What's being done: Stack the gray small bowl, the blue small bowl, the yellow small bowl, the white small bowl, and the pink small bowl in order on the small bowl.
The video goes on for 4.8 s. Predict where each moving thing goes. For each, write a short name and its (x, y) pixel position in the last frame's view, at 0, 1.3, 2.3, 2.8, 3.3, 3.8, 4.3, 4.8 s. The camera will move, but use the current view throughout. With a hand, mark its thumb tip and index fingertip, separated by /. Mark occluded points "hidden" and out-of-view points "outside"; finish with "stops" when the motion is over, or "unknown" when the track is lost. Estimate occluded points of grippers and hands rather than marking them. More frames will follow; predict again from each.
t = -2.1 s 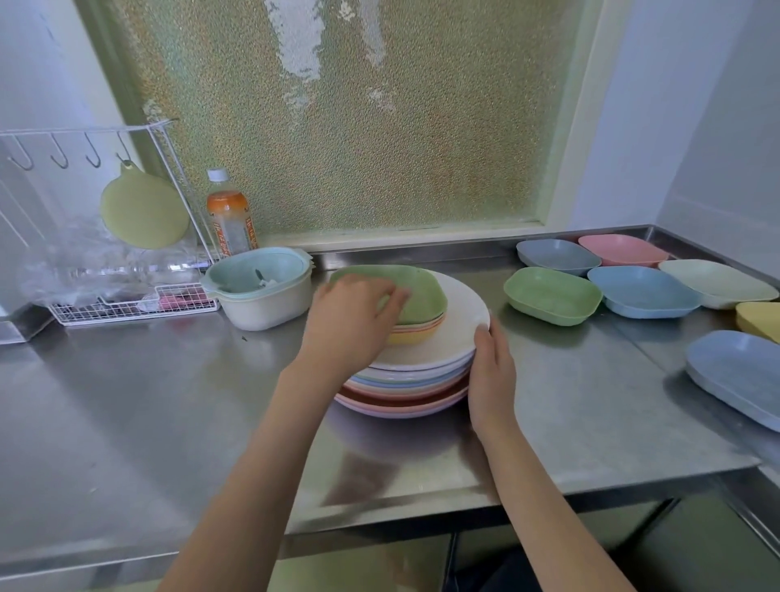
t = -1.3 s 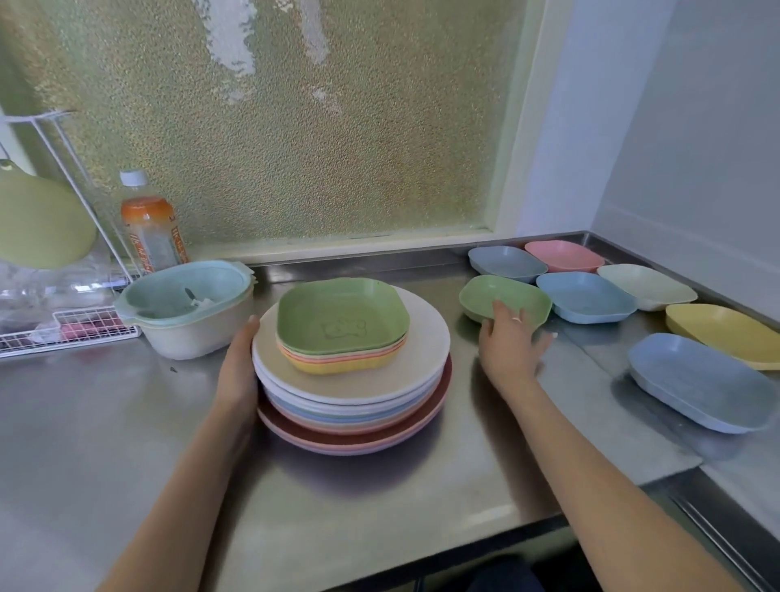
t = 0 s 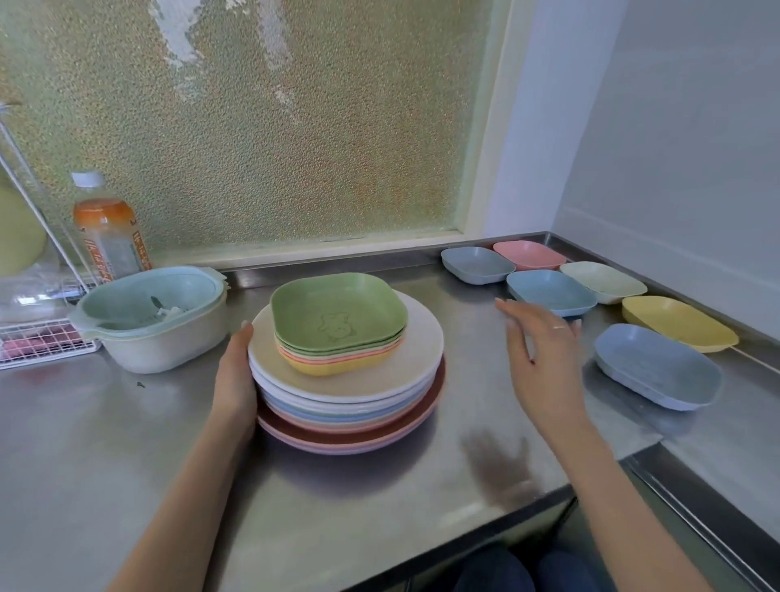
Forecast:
gray small bowl: (657, 365) (517, 272) (491, 296) (491, 296) hidden hidden hidden hidden
blue small bowl: (551, 292) hidden (550, 289) (549, 254) (491, 292) stops
yellow small bowl: (678, 322) (678, 322) (678, 322) (678, 322) (678, 322) (678, 322) (683, 316) (612, 251)
left hand: (252, 325)/(285, 327) (408, 297)/(429, 303) (413, 297)/(431, 312) (413, 296)/(433, 308) (415, 297)/(430, 310) (413, 298)/(433, 309) (412, 301)/(425, 309) (415, 301)/(432, 311)
right hand: (510, 321)/(495, 302) (539, 315)/(508, 301) (574, 322)/(559, 301) (569, 273)/(553, 271) (501, 305)/(478, 300) (524, 283)/(512, 295) (632, 338)/(629, 320) (606, 285)/(587, 253)

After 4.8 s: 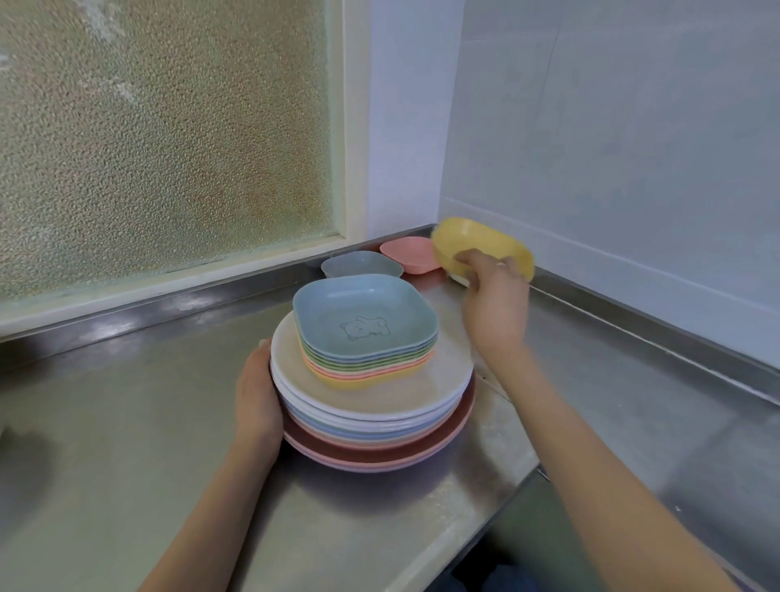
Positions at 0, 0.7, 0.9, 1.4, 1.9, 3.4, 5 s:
yellow small bowl: (483, 250) (364, 311) (363, 310) (369, 315) (369, 315) hidden hidden
white small bowl: (458, 278) (458, 278) (458, 278) (481, 268) (484, 270) (361, 310) (368, 311)
right hand: (482, 287)/(461, 255) (378, 353)/(357, 351) (363, 348)/(353, 343) (464, 283)/(468, 263) (472, 304)/(480, 279) (411, 337)/(415, 340) (407, 296)/(399, 302)

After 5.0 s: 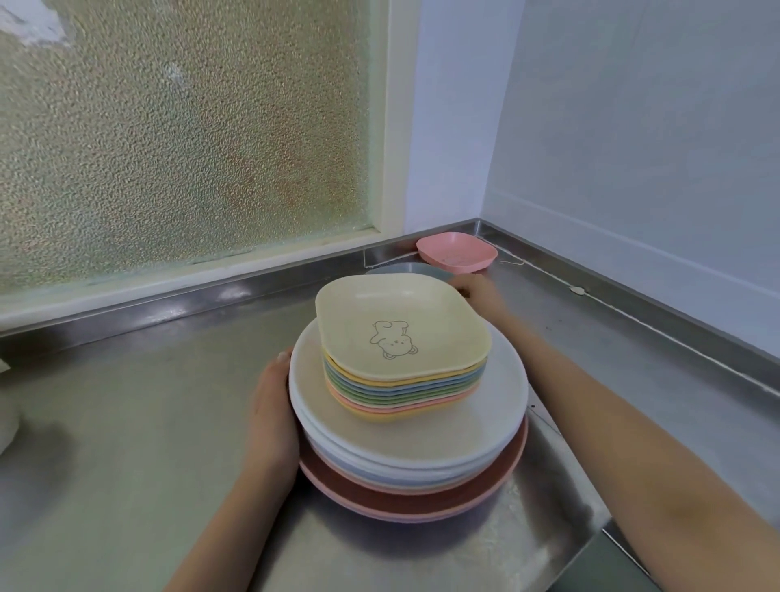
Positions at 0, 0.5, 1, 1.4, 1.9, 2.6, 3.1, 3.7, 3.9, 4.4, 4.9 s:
gray small bowl: (412, 270) (430, 240) (395, 312) (395, 311) (401, 316) (401, 316) (401, 316) hidden hidden hidden hidden
pink small bowl: (456, 251) (456, 251) (456, 251) (456, 251) (454, 255) (446, 255) (449, 238) (390, 299) (388, 307) (396, 319) (396, 318)
right hand: (446, 302)/(436, 308) (473, 265)/(462, 248) (422, 360)/(404, 343) (432, 344)/(410, 333) (480, 270)/(470, 255) (448, 289)/(445, 283) (476, 266)/(480, 271) (465, 333)/(459, 338) (467, 343)/(452, 349) (446, 361)/(461, 370) (454, 348)/(460, 366)

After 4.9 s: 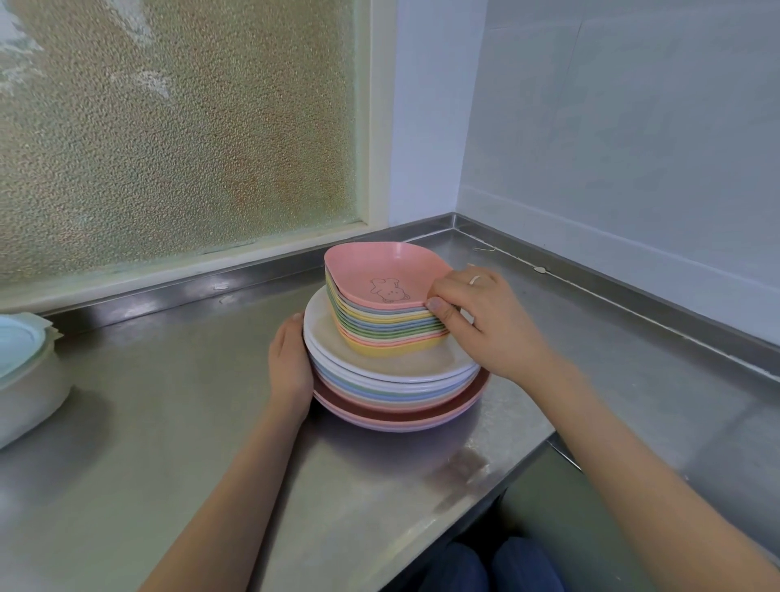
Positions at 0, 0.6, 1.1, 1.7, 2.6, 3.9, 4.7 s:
stack of round plates: (394, 371) (397, 371) (292, 367) (196, 345) (198, 343) (180, 350) (180, 350)
pink small bowl: (389, 276) (393, 276) (274, 272) (172, 256) (168, 255) (169, 254) (183, 255)
left hand: (299, 323)/(319, 333) (310, 343)/(320, 319) (195, 370)/(204, 339) (107, 345)/(108, 321) (76, 331)/(91, 305) (85, 256)/(121, 248) (74, 248)/(92, 254)
right hand: (433, 292)/(439, 311) (487, 316)/(456, 316) (372, 301)/(350, 307) (275, 281)/(257, 283) (277, 279)/(273, 265) (169, 272)/(197, 236) (258, 233)/(268, 224)

